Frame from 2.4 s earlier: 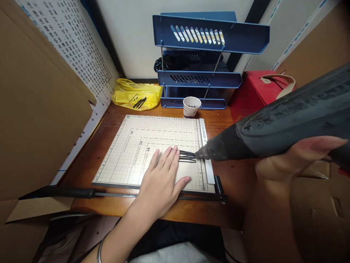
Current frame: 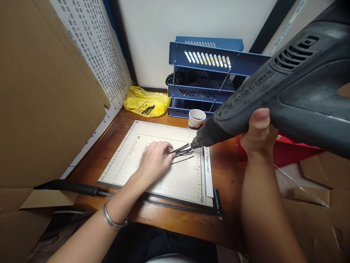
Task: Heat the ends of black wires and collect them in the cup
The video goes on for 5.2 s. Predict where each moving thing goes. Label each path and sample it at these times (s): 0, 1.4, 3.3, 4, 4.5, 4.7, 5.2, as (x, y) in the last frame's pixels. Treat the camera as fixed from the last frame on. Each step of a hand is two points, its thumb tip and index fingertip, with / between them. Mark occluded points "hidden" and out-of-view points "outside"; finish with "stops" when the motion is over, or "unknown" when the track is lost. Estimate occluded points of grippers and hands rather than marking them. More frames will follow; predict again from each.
dark gray heat gun: (284, 91) (279, 87) (232, 135) (238, 138) (240, 136) stops
bundle of short black wires: (179, 153) (178, 148) (180, 153) (181, 155) (182, 167) stops
left hand: (174, 153)/(173, 151) (176, 154)/(175, 146) (235, 179)/(236, 168) (177, 156)/(178, 155) (176, 171)/(175, 176) (174, 172)/(176, 174) (180, 174)/(176, 176)
right hand: (244, 114)/(247, 89) (245, 108)/(252, 84) (250, 130)/(225, 122) (241, 138)/(231, 124) (251, 145)/(232, 130) (244, 141)/(215, 147) (191, 176)/(191, 180)

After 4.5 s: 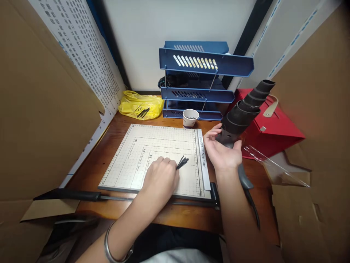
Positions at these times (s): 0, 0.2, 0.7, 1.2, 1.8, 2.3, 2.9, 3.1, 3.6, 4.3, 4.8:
bundle of short black wires: (180, 165) (182, 167) (180, 168) (180, 169) (182, 173) (181, 172) (181, 171) (181, 172) (181, 172) (177, 169) (177, 169)
left hand: (174, 169)/(174, 174) (172, 170)/(175, 173) (178, 171)/(175, 174) (176, 173)/(174, 177) (178, 192)/(173, 183) (175, 189)/(174, 185) (181, 177)/(176, 178) (179, 178)/(176, 178) (178, 171)/(176, 173) (177, 172)/(181, 177) (176, 173)/(180, 184)
right hand: (241, 139)/(223, 126) (233, 135)/(208, 143) (189, 172)/(189, 176) (183, 172)/(184, 172) (188, 162)/(181, 157) (184, 177)/(190, 183) (187, 173)/(191, 183) (186, 172)/(192, 183) (188, 173)/(192, 180) (178, 184)/(177, 194) (177, 192)/(176, 202)

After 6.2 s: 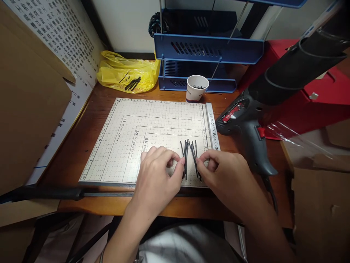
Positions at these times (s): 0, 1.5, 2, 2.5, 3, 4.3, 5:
left hand: (181, 159)/(180, 165) (180, 159)/(176, 160) (182, 164)/(178, 161) (183, 173)/(178, 163) (185, 165)/(178, 163) (182, 157)/(175, 159) (174, 156)/(174, 162)
right hand: (199, 159)/(202, 170) (193, 161)/(196, 166) (199, 145)/(192, 141) (193, 144)/(181, 141) (192, 159)/(198, 165) (191, 160)/(196, 164) (194, 159)/(196, 166)

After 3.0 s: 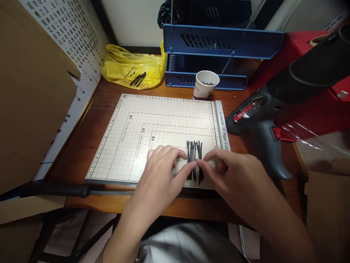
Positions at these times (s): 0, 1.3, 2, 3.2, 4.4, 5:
bundle of short black wires: (194, 160) (194, 159) (194, 160) (196, 158) (197, 158) (202, 145)
left hand: (193, 165)/(186, 162) (189, 157)/(183, 158) (182, 155)/(182, 162) (190, 160)/(185, 162) (184, 165)/(196, 164) (186, 163)/(193, 159)
right hand: (201, 159)/(207, 166) (199, 160)/(204, 164) (202, 159)/(204, 166) (203, 159)/(206, 164) (196, 163)/(203, 164) (210, 154)/(213, 164)

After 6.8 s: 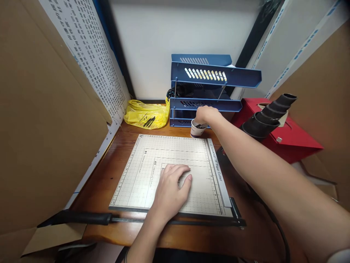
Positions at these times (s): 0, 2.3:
small bunch of short black wires: (149, 122) (160, 116)
left hand: (190, 176)/(193, 172) (160, 122)/(158, 122)
right hand: (193, 120)/(199, 114) (217, 181)/(214, 184)

